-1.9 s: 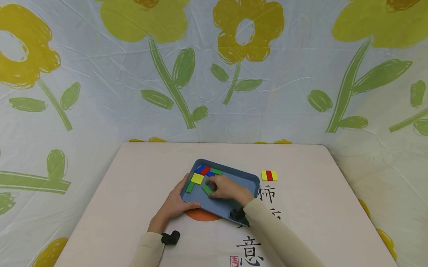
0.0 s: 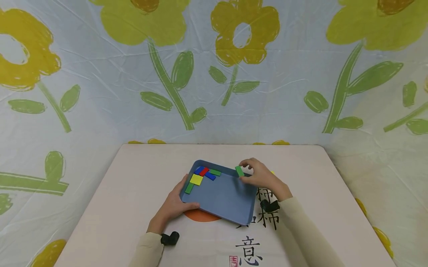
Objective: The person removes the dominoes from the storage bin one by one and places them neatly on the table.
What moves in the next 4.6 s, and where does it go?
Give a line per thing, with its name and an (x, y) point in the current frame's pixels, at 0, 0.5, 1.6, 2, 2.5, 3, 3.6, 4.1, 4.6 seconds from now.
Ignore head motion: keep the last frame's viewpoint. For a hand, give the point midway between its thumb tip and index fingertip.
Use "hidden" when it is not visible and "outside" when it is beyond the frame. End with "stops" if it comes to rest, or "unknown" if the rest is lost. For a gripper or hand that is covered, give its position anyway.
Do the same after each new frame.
green domino: (239, 171) (255, 169) (276, 175) stops
right hand: (240, 173) (257, 171) (278, 177) (279, 178) (280, 178) (280, 178) (280, 178) (278, 174) (267, 167)

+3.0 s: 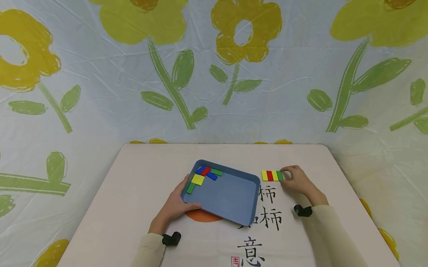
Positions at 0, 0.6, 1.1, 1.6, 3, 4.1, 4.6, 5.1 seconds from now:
right hand: (282, 178) (282, 177) (280, 173) (270, 167) (219, 179) (207, 183) (207, 183) (211, 181)

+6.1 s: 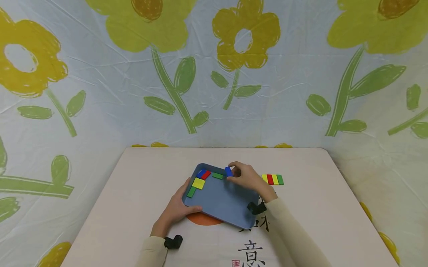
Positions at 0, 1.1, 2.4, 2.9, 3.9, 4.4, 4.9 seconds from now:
blue domino: (229, 171) (264, 169) (285, 178) stops
right hand: (228, 174) (264, 171) (286, 180) (287, 181) (276, 170) (252, 167) (231, 171)

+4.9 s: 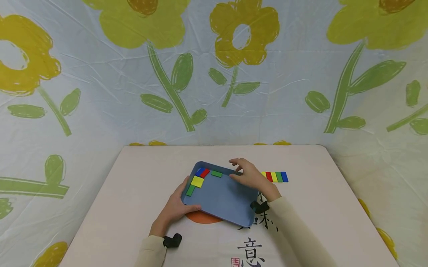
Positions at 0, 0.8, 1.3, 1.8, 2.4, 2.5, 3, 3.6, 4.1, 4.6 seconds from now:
green domino: (217, 174) (217, 174) (213, 173) (211, 176) (211, 177) (211, 177) (211, 178) (219, 174) (233, 170) (249, 167)
right hand: (230, 170) (220, 180) (216, 180) (213, 181) (211, 178) (210, 179) (211, 180) (219, 176) (233, 172) (250, 167)

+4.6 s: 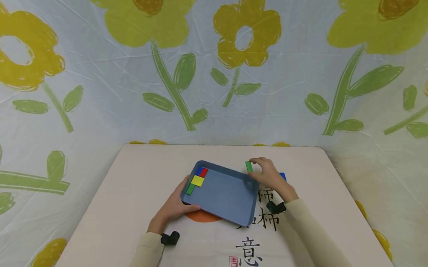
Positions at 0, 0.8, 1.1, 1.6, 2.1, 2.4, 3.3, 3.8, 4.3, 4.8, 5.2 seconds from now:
green domino: (249, 167) (273, 171) (279, 173) (287, 174) stops
right hand: (250, 167) (275, 172) (280, 174) (288, 176) (292, 178) (291, 179) (290, 179) (290, 179) (290, 180) (284, 172) (268, 168)

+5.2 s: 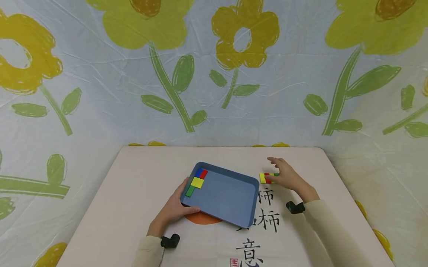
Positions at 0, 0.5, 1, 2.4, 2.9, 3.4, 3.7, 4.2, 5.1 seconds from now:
yellow domino: (198, 180) (198, 180) (198, 180) (198, 183) (197, 183) (198, 188) (199, 188) (199, 188) (205, 185)
right hand: (268, 168) (245, 169) (222, 178) (199, 186) (197, 186) (199, 190) (199, 190) (198, 191) (205, 187)

